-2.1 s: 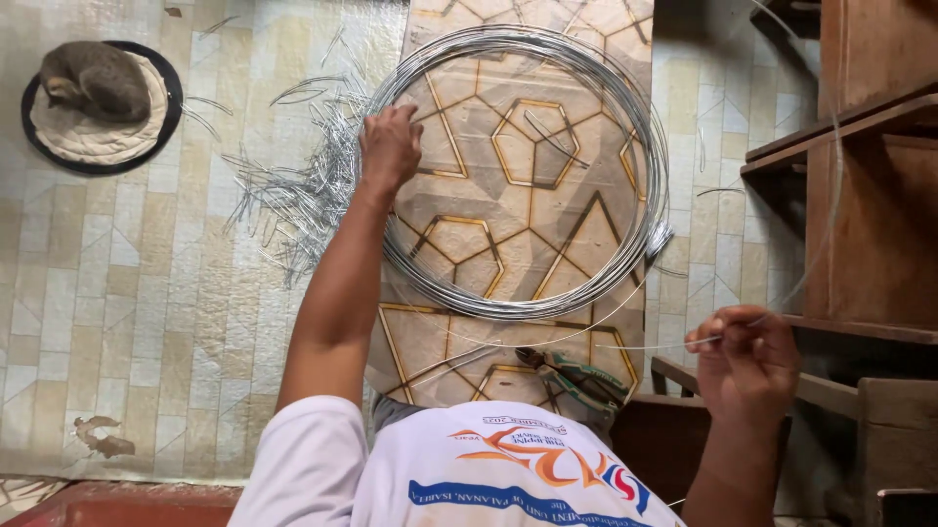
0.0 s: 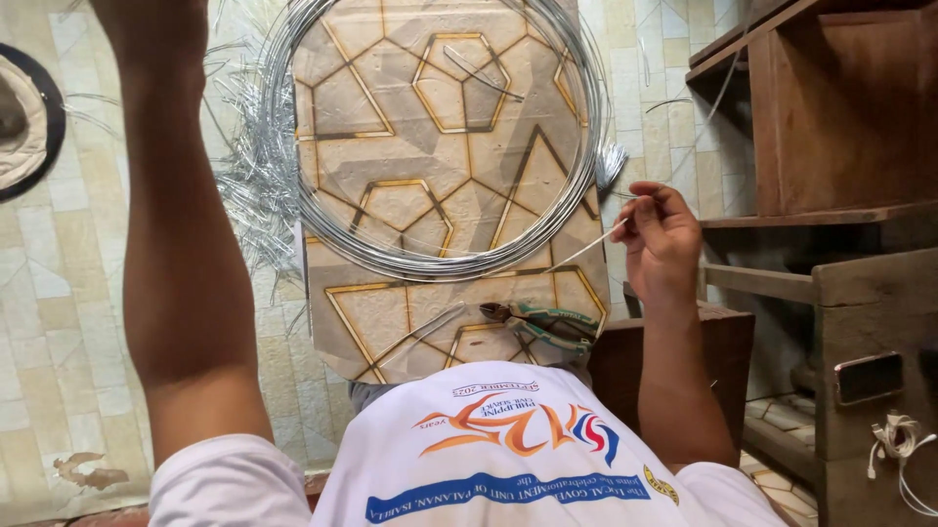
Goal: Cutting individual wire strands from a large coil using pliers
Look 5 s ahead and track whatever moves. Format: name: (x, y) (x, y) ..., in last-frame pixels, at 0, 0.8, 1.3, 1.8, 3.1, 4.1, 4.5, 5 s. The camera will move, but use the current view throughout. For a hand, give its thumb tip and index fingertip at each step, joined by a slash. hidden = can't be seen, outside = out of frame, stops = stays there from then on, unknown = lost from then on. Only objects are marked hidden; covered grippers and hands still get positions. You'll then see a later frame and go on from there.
large coil of silver wire: (437, 124) (434, 122) (437, 114) (439, 104) (438, 110) (444, 111) stops
right hand: (645, 199)/(640, 187) (506, 163)/(506, 168) (506, 166)/(505, 170) (509, 198)/(508, 196) (591, 104)/(593, 117) (623, 143)/(609, 112) (600, 150)/(620, 123) (727, 171)/(723, 158)

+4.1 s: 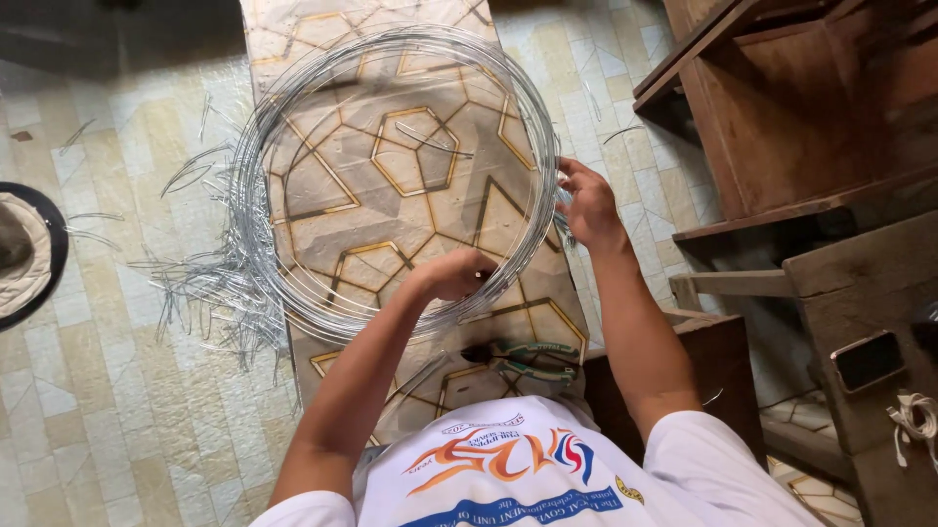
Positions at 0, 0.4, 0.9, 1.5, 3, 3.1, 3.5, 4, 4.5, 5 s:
large coil of silver wire: (399, 184) (394, 192) (395, 192) (389, 175) (389, 177) (389, 174) (382, 180) (376, 180) (368, 193) (379, 189)
left hand: (488, 286)/(492, 286) (499, 296)/(498, 293) (494, 263)/(512, 280) (500, 239)/(501, 262) (495, 271)/(490, 244) (497, 269)/(491, 242) (495, 269)/(488, 252) (495, 274)/(491, 247) (382, 236)/(420, 246) (307, 254)/(353, 246)
right hand: (564, 185)/(546, 160) (547, 194)/(561, 167) (663, 195)/(657, 184) (818, 269)/(813, 257) unknown

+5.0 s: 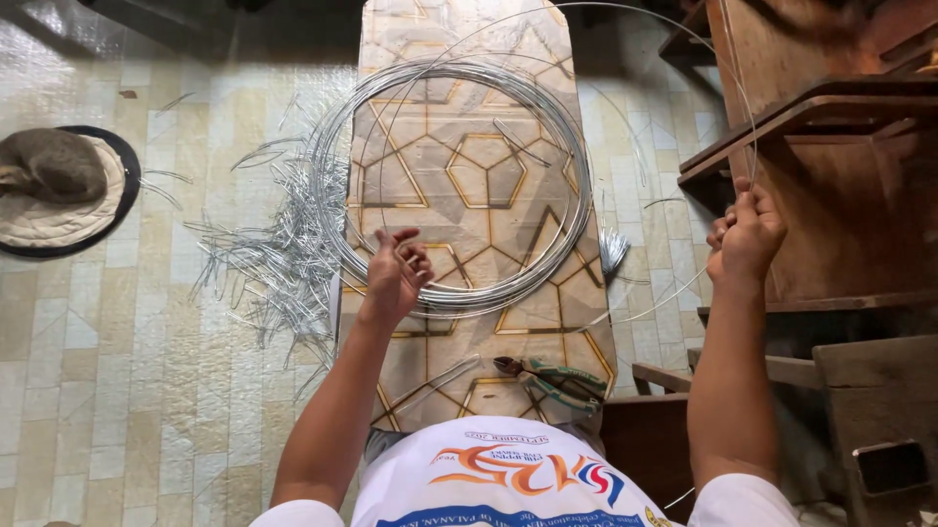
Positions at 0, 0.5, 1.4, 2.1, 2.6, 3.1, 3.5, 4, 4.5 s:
left hand: (376, 232)/(416, 235) (373, 225)/(378, 212) (384, 220)/(390, 202) (386, 216)/(367, 206) (429, 252)/(453, 223) (380, 269)/(429, 266) (303, 245)/(317, 240) (367, 231)/(373, 243) (364, 240)/(375, 252)
right hand: (743, 194)/(733, 184) (768, 187)/(758, 168) (743, 169)/(736, 159) (648, 198)/(644, 184) (639, 222)/(632, 207) (611, 228)/(602, 220) (575, 226)/(615, 218) (582, 236)/(602, 216) (556, 244)/(569, 216)

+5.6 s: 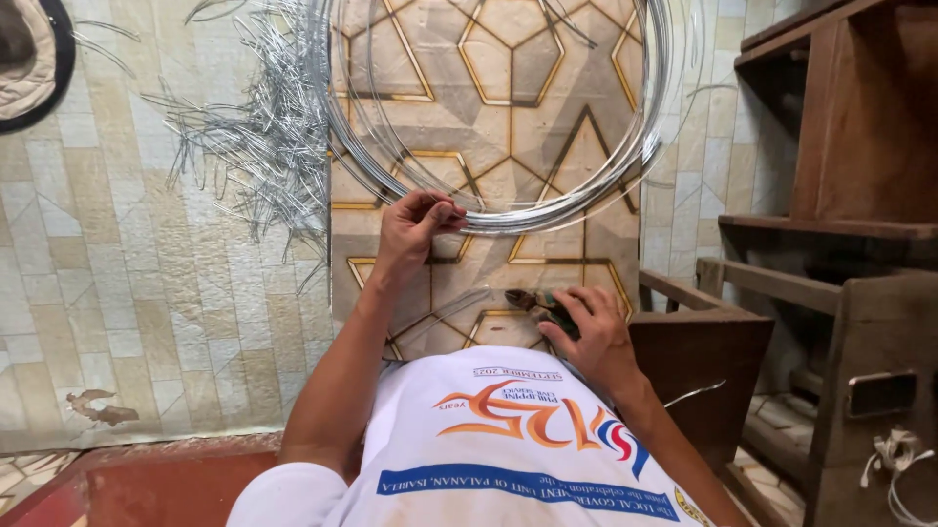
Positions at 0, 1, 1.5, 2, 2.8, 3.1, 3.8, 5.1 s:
short cut wire piece: (440, 310) (453, 299) (474, 251) (477, 234) (471, 229) (479, 219) (483, 226) (485, 231)
left hand: (448, 203)/(451, 200) (476, 222)/(480, 223) (468, 226)/(476, 229) (428, 210)/(447, 201) (443, 201)/(438, 182) (439, 195)/(437, 182) (449, 201)/(449, 188) (466, 217)/(473, 201)
right hand: (542, 324)/(556, 292) (489, 290)/(489, 288) (481, 272)/(485, 237) (508, 251)/(503, 246) (491, 250)/(491, 245) (511, 235)/(503, 224) (502, 243)/(497, 236) (496, 242)/(492, 238)

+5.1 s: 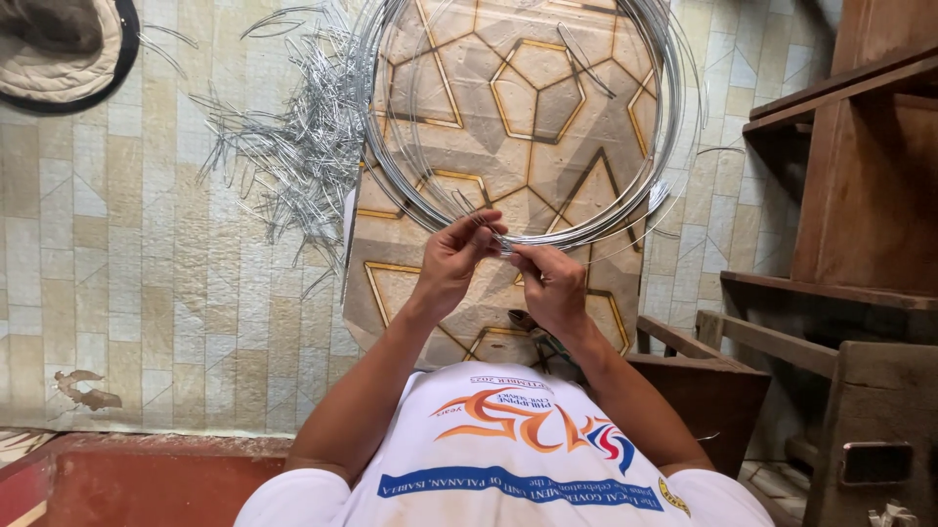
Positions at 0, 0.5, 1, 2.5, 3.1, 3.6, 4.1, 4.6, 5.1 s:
short cut wire piece: (501, 246) (503, 248) (504, 249) (512, 263) (519, 275) (507, 264) (501, 269) (503, 252) (464, 262)
left hand: (487, 229)/(495, 215) (491, 233)/(499, 231) (478, 221)/(484, 219) (512, 269)/(521, 269) (513, 283)/(533, 285) (418, 223)/(431, 201) (496, 287)/(502, 266) (512, 272)/(515, 268) (533, 302)/(540, 302)
right hand: (512, 255)/(509, 250) (508, 264)/(503, 253) (514, 270)/(515, 255) (512, 267)/(507, 269) (501, 271)/(503, 272) (509, 285)/(508, 290) (507, 282)/(508, 274) (515, 301)/(538, 280) (515, 293)/(550, 279)

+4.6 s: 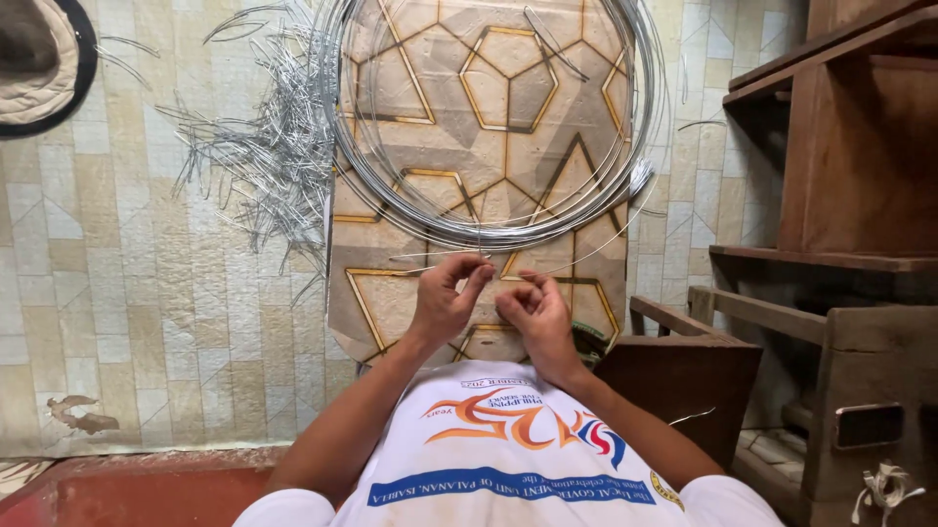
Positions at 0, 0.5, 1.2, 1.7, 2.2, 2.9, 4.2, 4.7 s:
large coil of silver wire: (490, 102) (492, 101) (495, 101) (494, 99) (496, 95) (491, 92) (499, 146) (502, 140)
short cut wire piece: (481, 249) (442, 263) (442, 263) (442, 263) (442, 263) hidden hidden hidden
left hand: (490, 269)/(493, 265) (514, 297)/(521, 297) (518, 301)/(507, 312) (518, 304)/(519, 299) (586, 257)/(578, 251) (509, 231)/(494, 238) (492, 256)/(493, 247) (485, 251)/(472, 258)
right hand: (495, 298)/(518, 274) (496, 290)/(532, 272) (511, 278)/(527, 273) (523, 274)/(524, 276) (504, 298)/(501, 304) (511, 253)/(518, 241) (509, 250)/(508, 255) (473, 265)/(480, 240)

